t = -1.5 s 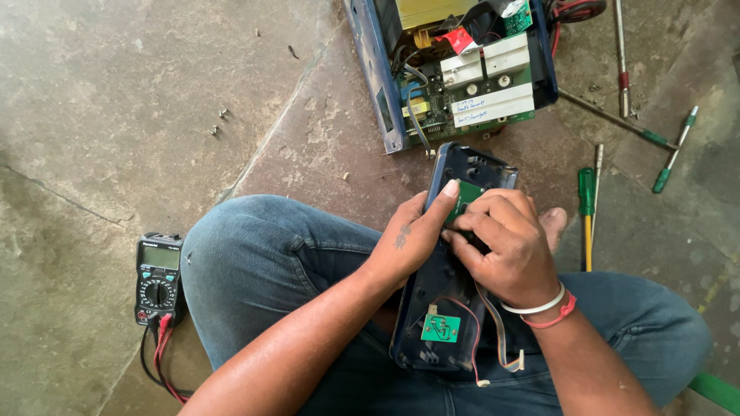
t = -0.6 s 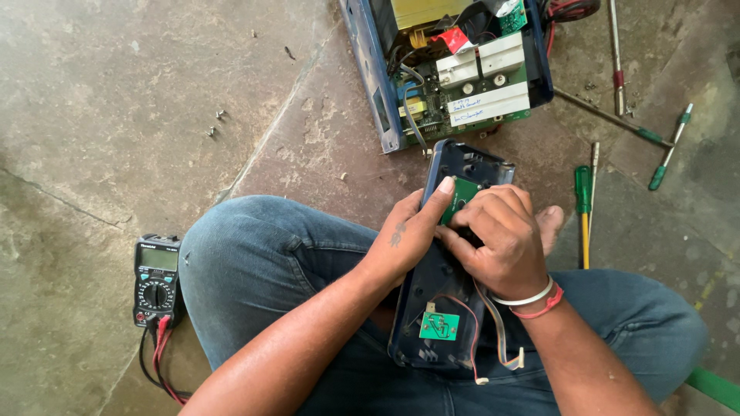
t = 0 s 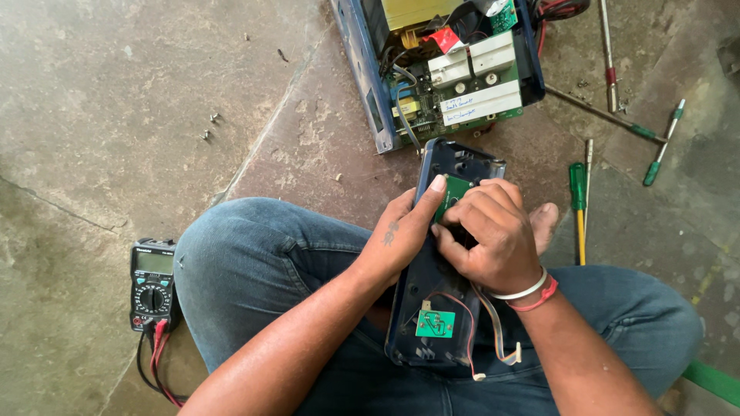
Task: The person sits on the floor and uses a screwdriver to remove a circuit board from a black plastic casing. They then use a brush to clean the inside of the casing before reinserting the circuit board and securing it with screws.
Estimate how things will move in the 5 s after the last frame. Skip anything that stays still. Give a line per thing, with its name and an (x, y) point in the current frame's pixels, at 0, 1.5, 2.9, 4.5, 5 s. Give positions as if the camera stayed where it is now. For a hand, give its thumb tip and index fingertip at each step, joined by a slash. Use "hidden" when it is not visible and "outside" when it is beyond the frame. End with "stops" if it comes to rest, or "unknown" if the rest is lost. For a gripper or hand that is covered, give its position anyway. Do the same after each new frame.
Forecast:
yellow screwdriver with green handle: (579, 213) (572, 213) (732, 249) (640, 231) (634, 219)
left hand: (438, 181)/(453, 196) (458, 204)/(458, 201) (448, 204)/(448, 211) (451, 214)/(435, 211) (446, 210)/(428, 209)
right hand: (437, 229)/(450, 220) (546, 172)/(569, 164) (734, 264)/(728, 229) (721, 227)/(708, 220) unknown

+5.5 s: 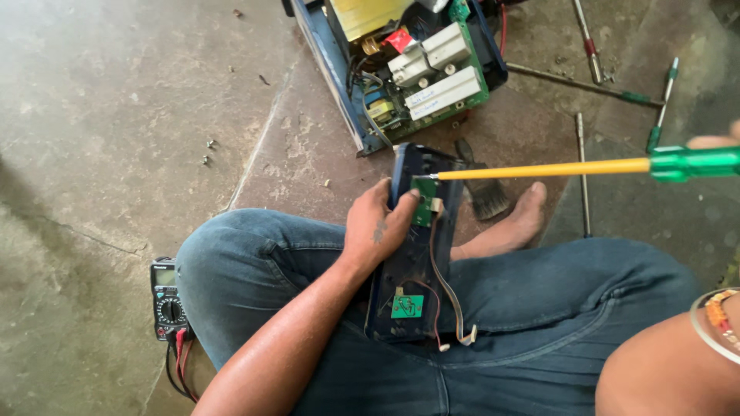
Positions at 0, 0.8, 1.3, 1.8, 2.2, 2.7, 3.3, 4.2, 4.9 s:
yellow screwdriver with green handle: (601, 166) (601, 161) (655, 173) (593, 233) (606, 257) (571, 276) (523, 279) (605, 221) (609, 227)
left hand: (414, 192)/(403, 195) (411, 188)/(405, 181) (410, 181)/(411, 174) (410, 184)/(404, 180) (410, 185)/(403, 182) (410, 186)/(402, 181) (411, 185)/(402, 178) (412, 184)/(404, 180) (418, 201)/(407, 182)
right hand: (715, 143)/(698, 124) (733, 152)/(698, 125) outside/(713, 143) (737, 242)/(672, 235) (739, 296)/(692, 279) (671, 315)/(650, 299) (605, 332)/(628, 293) (733, 218)/(706, 206) (726, 226)/(696, 219)

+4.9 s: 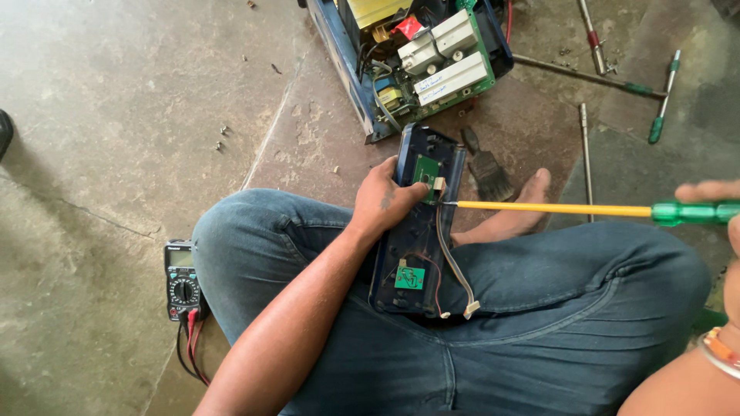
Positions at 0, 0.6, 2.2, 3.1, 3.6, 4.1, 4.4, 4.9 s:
yellow screwdriver with green handle: (610, 210) (607, 210) hidden (608, 204) (595, 210) (609, 176) (617, 157) (613, 161)

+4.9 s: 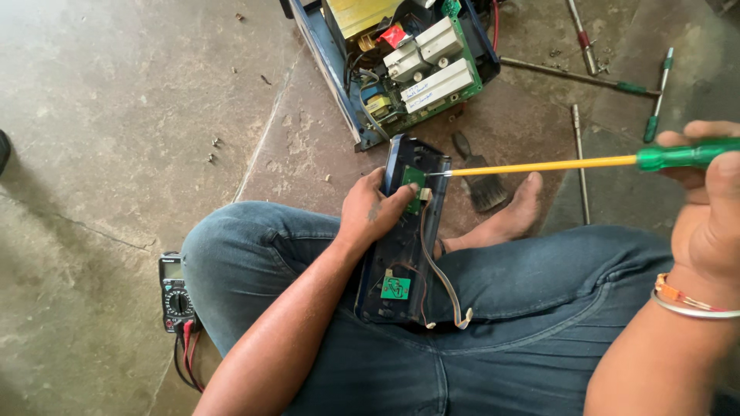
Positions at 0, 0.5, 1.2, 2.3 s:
yellow screwdriver with green handle: (601, 162) (606, 163) (607, 158) (604, 196)
left hand: (413, 188)/(400, 182) (411, 172)/(398, 186) (411, 172)/(398, 188) (412, 203)/(407, 182)
right hand: (730, 158)/(696, 151) outside/(706, 145) (721, 150)/(689, 141) (718, 212)/(714, 198)

